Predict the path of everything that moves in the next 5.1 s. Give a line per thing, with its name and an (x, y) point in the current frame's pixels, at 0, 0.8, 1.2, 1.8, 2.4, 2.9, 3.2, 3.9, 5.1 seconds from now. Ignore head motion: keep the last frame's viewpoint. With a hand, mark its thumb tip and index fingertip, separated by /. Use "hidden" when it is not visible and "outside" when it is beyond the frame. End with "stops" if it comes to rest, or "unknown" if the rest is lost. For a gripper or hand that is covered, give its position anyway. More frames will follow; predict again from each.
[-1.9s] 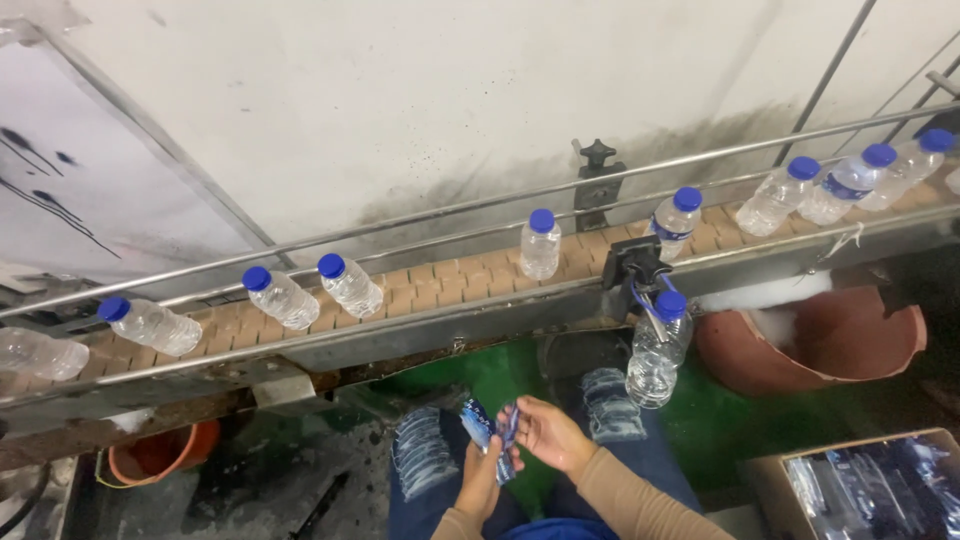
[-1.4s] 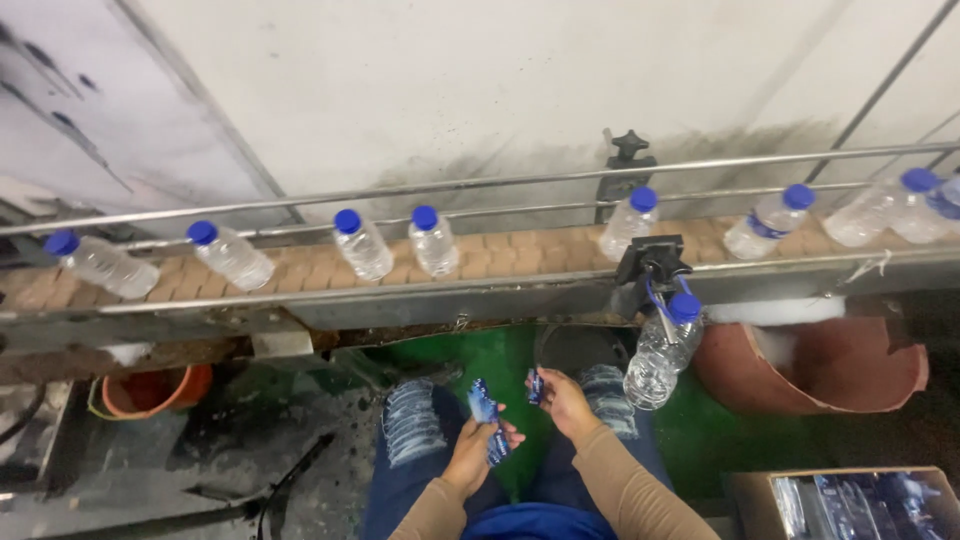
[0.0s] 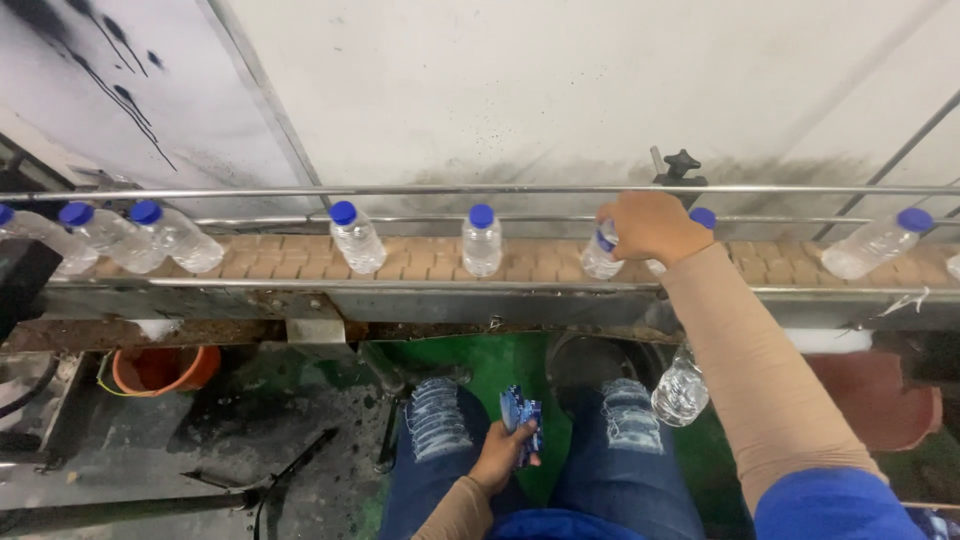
stack of blue label sleeves: (521, 418) (486, 411) (493, 416) (514, 418) (497, 406) (492, 413) (501, 414) stops
blue label sleeve: (606, 237) (713, 265) (713, 265) hidden hidden hidden hidden hidden hidden
blue label sleeve: hidden (497, 412) (508, 332) (557, 238) (726, 266) (726, 266) (726, 266) (726, 266) hidden
blue label sleeve: hidden hidden hidden hidden hidden (495, 336) (542, 212) (669, 212) outside
left hand: (537, 419)/(535, 426) (502, 405)/(505, 406) (501, 403)/(516, 408) (520, 427)/(535, 411) (516, 407)/(513, 401) (507, 406)/(517, 411) (511, 408)/(522, 414) (517, 421)/(528, 412) (517, 408)/(517, 406)
right hand: (620, 251)/(597, 221) (513, 413)/(511, 410) (557, 307)/(535, 314) (596, 234)/(600, 189) (557, 332)/(552, 313) (527, 336)/(525, 337) (566, 225)/(572, 219) (671, 224)/(685, 234) (532, 421)/(540, 421)

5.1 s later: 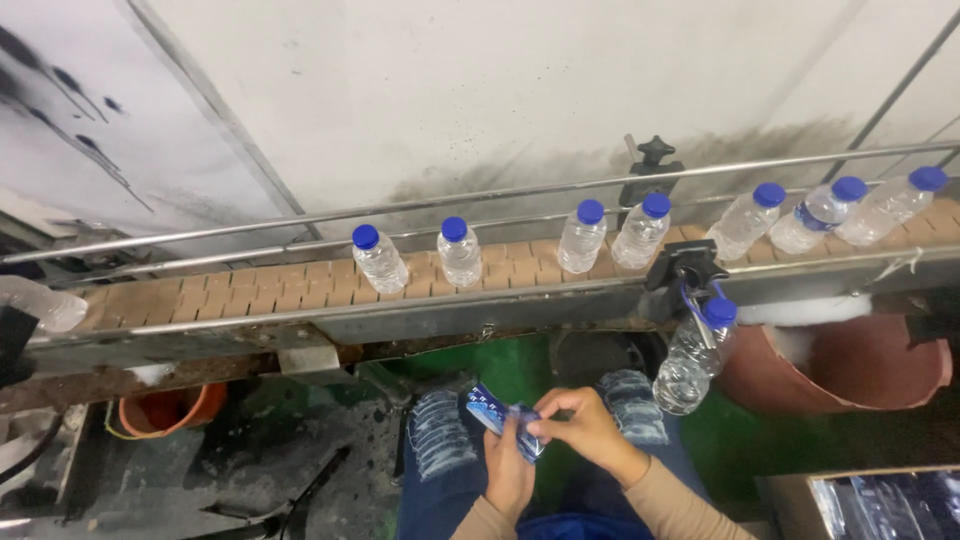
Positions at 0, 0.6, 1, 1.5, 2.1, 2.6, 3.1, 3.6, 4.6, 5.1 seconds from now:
stack of blue label sleeves: (501, 418) (535, 439) (542, 433) (577, 433) (574, 435) (572, 438) (557, 441) (488, 430) (534, 480) (495, 436)
blue label sleeve: (528, 426) (669, 209) (773, 202) outside outside hidden hidden hidden hidden hidden
blue label sleeve: hidden hidden hidden hidden hidden hidden hidden (432, 480) (569, 194) hidden
left hand: (515, 413)/(515, 411) (542, 431)/(555, 448) (554, 433)/(560, 428) (586, 436)/(593, 427) (595, 436)/(599, 448) (587, 446)/(590, 444) (576, 440)/(576, 441) (515, 428)/(518, 429) (551, 473)/(555, 518) (522, 438)/(522, 443)
right hand: (527, 428)/(536, 427) (663, 226)/(641, 192) (727, 225)/(715, 170) (660, 261)/(653, 262) (660, 256)/(662, 260) (721, 250)/(724, 250) (699, 258)/(698, 258) (528, 442)/(525, 441) (568, 233)/(553, 198) (529, 379)/(518, 333)

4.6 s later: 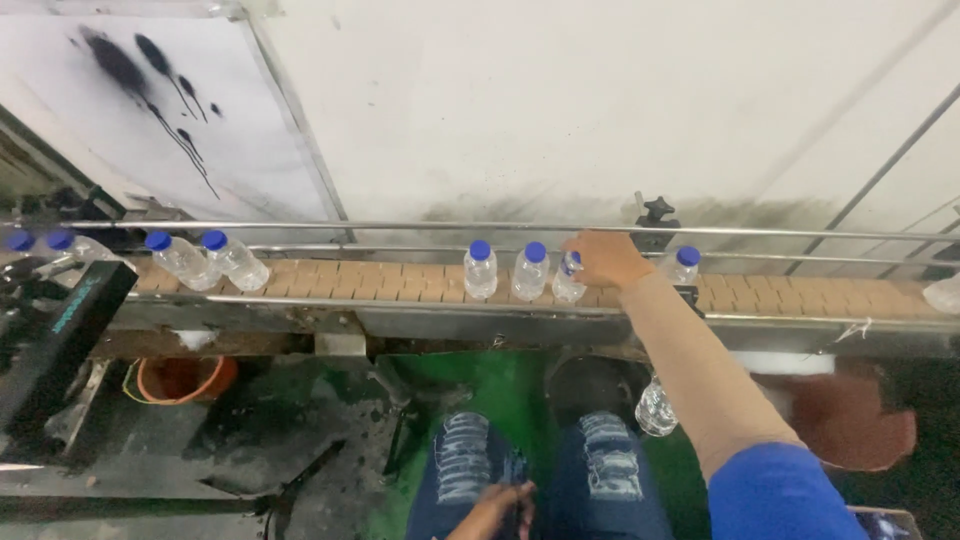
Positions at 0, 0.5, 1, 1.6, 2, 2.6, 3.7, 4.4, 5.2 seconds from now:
stack of blue label sleeves: (516, 483) (487, 442) (481, 441) (518, 468) (507, 451) (475, 429) (469, 431) (501, 453) (467, 437)
blue label sleeve: (571, 267) (777, 230) (777, 230) (777, 230) (777, 230) (777, 230) hidden hidden hidden
blue label sleeve: hidden hidden (515, 422) (677, 258) (722, 275) (796, 269) (796, 269) hidden hidden
blue label sleeve: hidden hidden hidden hidden hidden (509, 406) (817, 265) stops
blue label sleeve: hidden hidden hidden hidden hidden hidden hidden (583, 259) (688, 257)
left hand: (531, 479)/(530, 516) (511, 446)/(510, 451) (495, 436)/(485, 430) (532, 470)/(538, 488) (521, 452)/(526, 443) (502, 425)/(495, 421) (494, 423)/(497, 421) (512, 438)/(527, 452) (482, 429)/(487, 425)
right hand: (571, 278)/(562, 247) (524, 393)/(520, 355) (508, 435)/(516, 431) (675, 271)/(679, 228) (715, 277)/(718, 236) (520, 411)/(520, 417) (492, 421)/(488, 372) (581, 273)/(571, 239) (488, 428)/(495, 433)

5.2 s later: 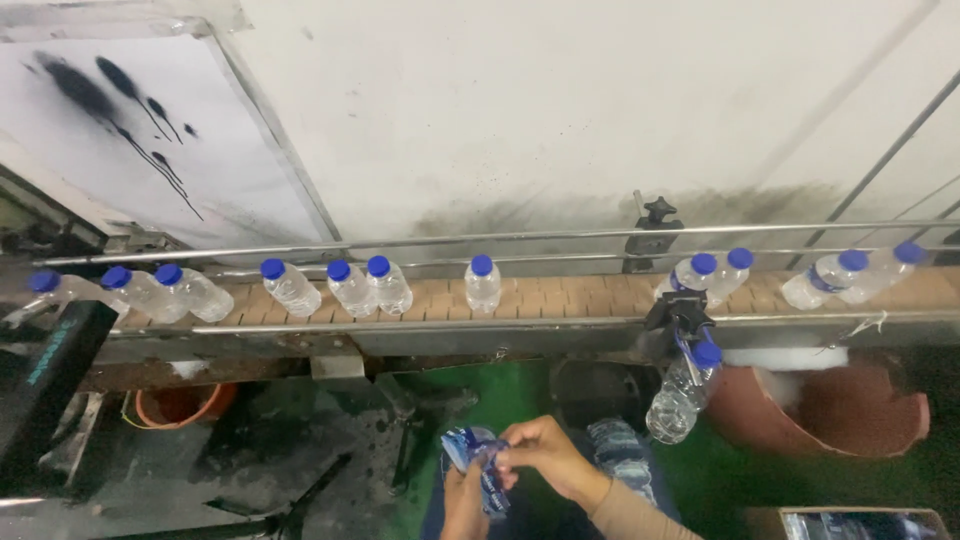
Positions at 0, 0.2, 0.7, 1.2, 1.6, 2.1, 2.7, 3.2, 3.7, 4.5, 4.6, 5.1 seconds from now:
stack of blue label sleeves: (473, 461) (508, 487) (508, 479) (474, 463) (502, 475) (511, 477) (498, 473) (523, 498) (477, 465) (500, 478) (505, 475) (463, 462)
blue label sleeve: (489, 449) (516, 332) (565, 291) (787, 301) (787, 301) (787, 301) (787, 301) (787, 301) (787, 301) hidden hidden hidden
blue label sleeve: hidden hidden hidden (509, 455) (573, 267) (621, 291) (860, 289) (860, 289) (860, 289) (860, 289) (860, 289) hidden
blue label sleeve: hidden hidden hidden hidden hidden hidden (564, 421) (612, 278) (836, 273) stops
blue label sleeve: hidden hidden hidden hidden hidden hidden hidden hidden hidden (650, 266) (653, 274) (861, 290)
left hand: (488, 452)/(492, 446) (510, 471)/(527, 465) (522, 482)/(524, 484) (484, 451)/(497, 455) (511, 468)/(528, 484) (528, 480)/(539, 485) (510, 465)/(517, 455) (533, 505)/(550, 503) (508, 461)/(500, 454) (510, 482)/(523, 464) (514, 475)/(527, 461) (476, 456)/(477, 455)
right hand: (493, 459)/(500, 465) (513, 331)/(517, 343) (569, 295)/(569, 281) (502, 459)/(507, 455) (555, 276)/(560, 275) (609, 305)/(589, 251) (528, 399)/(527, 406) (599, 287)/(587, 269) (514, 467)/(508, 412) (644, 274)/(625, 249) (651, 279)/(648, 273) (490, 461)/(496, 455)

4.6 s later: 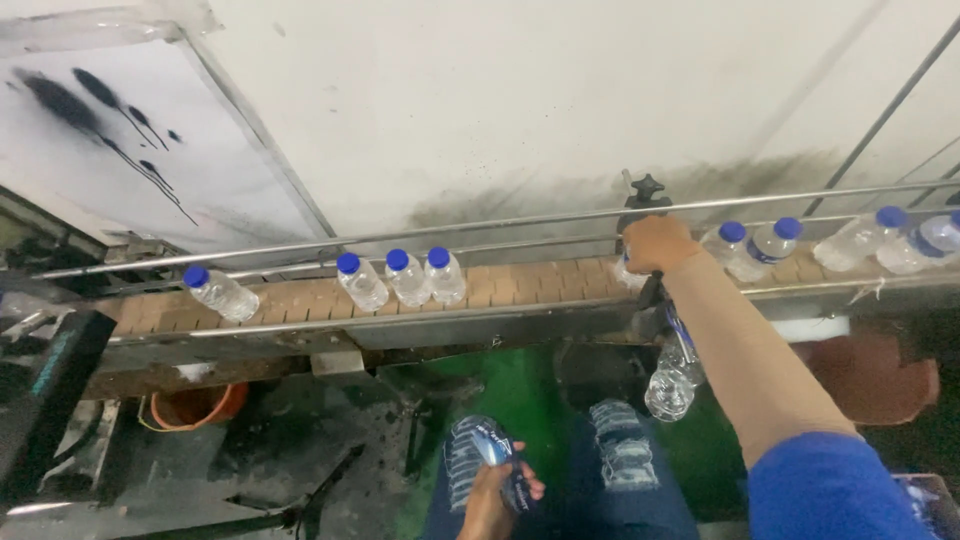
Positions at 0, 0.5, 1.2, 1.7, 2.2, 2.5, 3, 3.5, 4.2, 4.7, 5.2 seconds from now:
stack of blue label sleeves: (501, 461) (460, 450) (497, 467) (454, 452) (476, 459) (489, 463) (462, 452) (453, 457) (450, 458) (474, 450) (496, 456)
blue label sleeve: (627, 255) (800, 260) (800, 260) (800, 260) (800, 260) hidden hidden hidden hidden hidden hidden
blue label sleeve: hidden (477, 442) (543, 274) (692, 270) (692, 270) (692, 270) (692, 270) (692, 270) hidden hidden hidden
blue label sleeve: hidden hidden hidden (475, 448) (461, 260) (503, 273) (739, 284) stops
blue label sleeve: hidden hidden hidden hidden hidden hidden hidden hidden hidden (488, 334) (566, 271)
left hand: (509, 461)/(522, 447) (472, 443)/(475, 442) (505, 473)/(515, 453) (481, 446)/(477, 442) (487, 452)/(510, 465) (500, 462)/(510, 449) (486, 443)/(487, 448) (462, 444)/(475, 448) (461, 446)/(464, 445) (479, 441)/(499, 439) (504, 457)/(517, 445)
right hand: (638, 259)/(635, 253) (481, 448)/(487, 442) (560, 275)/(549, 260) (482, 461)/(479, 437) (492, 258)/(494, 255) (538, 264)/(512, 247) (479, 378)/(479, 341) (449, 364)/(456, 360) (464, 420)/(450, 386) (500, 327)/(501, 332) (574, 280)/(561, 253)

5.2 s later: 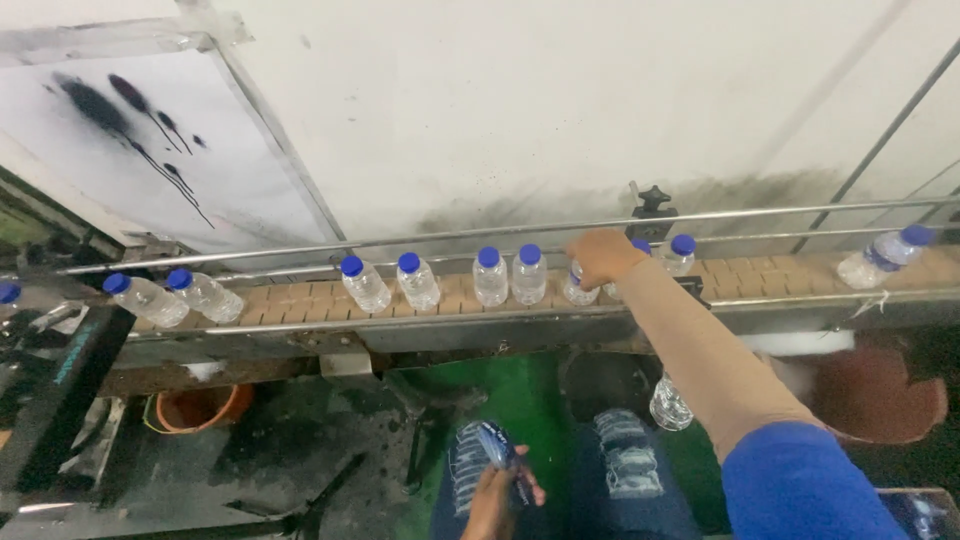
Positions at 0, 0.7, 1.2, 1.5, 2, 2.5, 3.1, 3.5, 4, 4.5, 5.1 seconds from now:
stack of blue label sleeves: (504, 459) (477, 453) (506, 476) (494, 452) (462, 454) (498, 463) (467, 451) (481, 455) (496, 457) (460, 453) (476, 457)
blue label sleeve: (579, 273) (757, 263) (757, 263) (757, 263) (757, 263) (757, 263) hidden hidden hidden hidden hidden
blue label sleeve: hidden (499, 409) (560, 267) (714, 242) (714, 242) (714, 242) (714, 242) (714, 242) (714, 242) hidden hidden
blue label sleeve: hidden hidden hidden hidden (463, 419) (478, 263) (756, 252) stops
blue label sleeve: hidden hidden hidden hidden hidden hidden (485, 438) (475, 337) (506, 270) (583, 274) (583, 274)
left hand: (512, 460)/(525, 449) (488, 447)/(502, 453) (508, 473)/(516, 459) (515, 460)/(522, 459) (473, 442)/(483, 442) (509, 462)/(515, 465) (492, 446)/(491, 440) (488, 447)/(497, 439) (517, 464)/(524, 467) (480, 447)/(478, 448) (493, 463)/(496, 448)
right hand: (584, 287)/(571, 260) (501, 407)/(499, 416) (570, 282)/(562, 270) (593, 296)/(575, 233) (476, 431)/(479, 436) (508, 269)/(481, 255) (485, 456)/(479, 425) (475, 335)/(476, 342) (516, 274)/(505, 265) (485, 454)/(473, 410) (437, 262)/(439, 258)

